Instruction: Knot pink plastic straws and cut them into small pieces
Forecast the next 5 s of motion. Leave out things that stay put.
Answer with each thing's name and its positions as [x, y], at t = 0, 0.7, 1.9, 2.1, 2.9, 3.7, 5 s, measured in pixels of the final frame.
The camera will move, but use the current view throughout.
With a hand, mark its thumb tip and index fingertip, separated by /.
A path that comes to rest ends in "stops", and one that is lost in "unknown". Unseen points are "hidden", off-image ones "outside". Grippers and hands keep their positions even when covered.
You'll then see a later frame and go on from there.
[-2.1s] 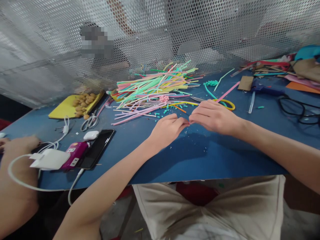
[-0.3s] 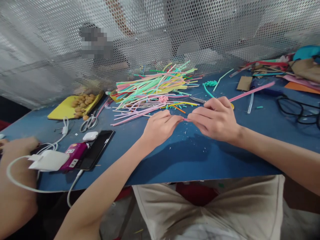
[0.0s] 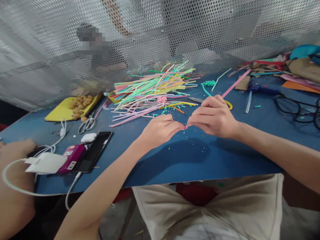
pink plastic straw: [222, 97] [209, 113] [212, 105] [204, 108] [219, 108] [212, 106] [211, 104]
left hand: [181, 129]/[184, 129] [178, 120]/[180, 120] [181, 128]/[183, 126] [181, 126]/[183, 125] [177, 119]/[176, 119] [179, 123]/[181, 124] [181, 126]/[182, 126]
right hand: [191, 124]/[188, 125] [188, 126]/[184, 124] [190, 117]/[189, 116] [190, 116]/[189, 116] [187, 128]/[186, 126] [190, 118]/[188, 118] [191, 118]/[187, 118]

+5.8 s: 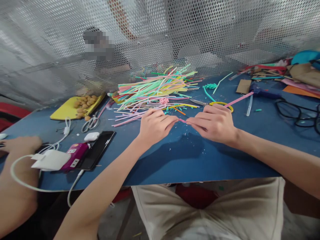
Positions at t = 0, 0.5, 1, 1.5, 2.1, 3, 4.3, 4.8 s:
pink plastic straw: [220, 109] [212, 108] [209, 116] [212, 118] [210, 112] [219, 116] [215, 117] [202, 107]
left hand: [176, 122]/[177, 120] [180, 125]/[181, 124] [178, 120]/[180, 120] [175, 120]/[176, 118] [182, 128]/[184, 128] [177, 121]/[177, 119] [176, 120]/[177, 119] [179, 120]/[178, 120]
right hand: [192, 124]/[189, 123] [194, 118]/[191, 117] [188, 127]/[187, 126] [191, 127]/[189, 125] [193, 120]/[190, 120] [193, 127]/[190, 126] [192, 127]/[189, 125] [199, 112]/[196, 107]

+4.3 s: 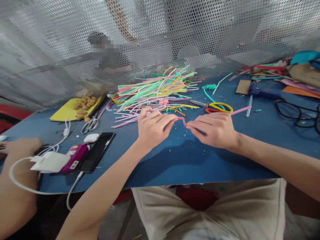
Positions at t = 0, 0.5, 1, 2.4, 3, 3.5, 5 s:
pink plastic straw: [215, 118] [202, 108] [214, 76] [197, 118] [195, 110] [192, 115] [150, 128]
left hand: [175, 121]/[177, 120] [178, 121]/[177, 121] [182, 124]/[182, 124] [179, 129]/[180, 130] [182, 129]/[181, 129] [181, 134]/[186, 132] [186, 122]/[186, 118]
right hand: [192, 128]/[189, 126] [198, 113]/[195, 108] [191, 125]/[185, 120] [189, 128]/[187, 130] [191, 128]/[187, 126] [191, 117]/[190, 117] [189, 121]/[190, 124]

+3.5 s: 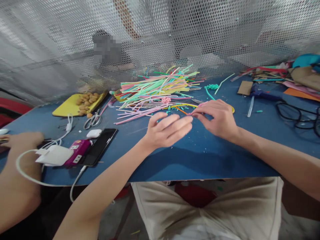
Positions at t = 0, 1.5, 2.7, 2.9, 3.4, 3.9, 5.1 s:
pink plastic straw: [195, 113] [153, 125] [166, 146] [174, 154] [175, 162] [181, 161] [172, 125]
left hand: [183, 132]/[188, 129] [188, 120]/[188, 116] [187, 125]/[186, 123] [185, 125]/[188, 123] [184, 126]/[187, 122] [184, 127]/[189, 127] [187, 128]/[187, 130]
right hand: [194, 116]/[193, 115] [191, 119]/[193, 122] [191, 123]/[188, 122] [192, 124]/[188, 123] [191, 122]/[188, 123] [191, 123]/[189, 124] [194, 125]/[194, 128]

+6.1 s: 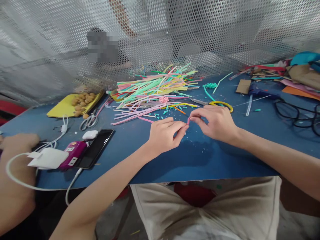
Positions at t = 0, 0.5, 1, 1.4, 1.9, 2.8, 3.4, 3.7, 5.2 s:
pink plastic straw: [162, 125] [168, 123] [164, 122] [170, 124] [169, 124] [169, 124] [166, 122] [163, 122] [172, 124]
left hand: [186, 128]/[184, 129] [183, 125]/[183, 126] [181, 124]/[182, 125] [186, 128]/[186, 129] [184, 127]/[185, 128] [184, 130]/[184, 129] [184, 126]/[183, 115] [182, 124]/[186, 119] [185, 125]/[188, 122]
right hand: [193, 119]/[191, 119] [195, 117]/[193, 118] [192, 128]/[189, 128] [193, 119]/[192, 119] [193, 126]/[192, 128] [193, 120]/[192, 123] [195, 119]/[191, 113] [194, 121]/[190, 118] [194, 121]/[189, 119]

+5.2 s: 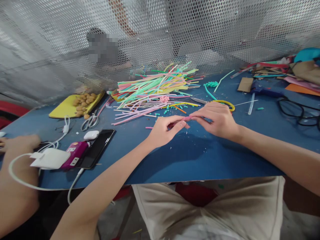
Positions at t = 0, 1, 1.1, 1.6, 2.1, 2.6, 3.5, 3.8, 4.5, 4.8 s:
pink plastic straw: [173, 123] [165, 123] [166, 123] [177, 125] [172, 124] [170, 125] [167, 125] [169, 125] [168, 125] [173, 126]
left hand: [186, 124]/[189, 121] [183, 130]/[184, 129] [184, 129]/[183, 129] [186, 128]/[187, 131] [182, 125]/[185, 125] [184, 126]/[183, 127] [183, 126]/[182, 126] [184, 126]/[183, 127] [181, 125]/[182, 125] [186, 127]/[184, 130]
right hand: [195, 120]/[190, 119] [193, 132]/[190, 133] [192, 129]/[190, 130] [193, 118]/[192, 120] [194, 122]/[192, 124] [193, 119]/[193, 118] [193, 123]/[193, 123] [195, 117]/[195, 117] [194, 124]/[192, 124] [195, 117]/[195, 117]

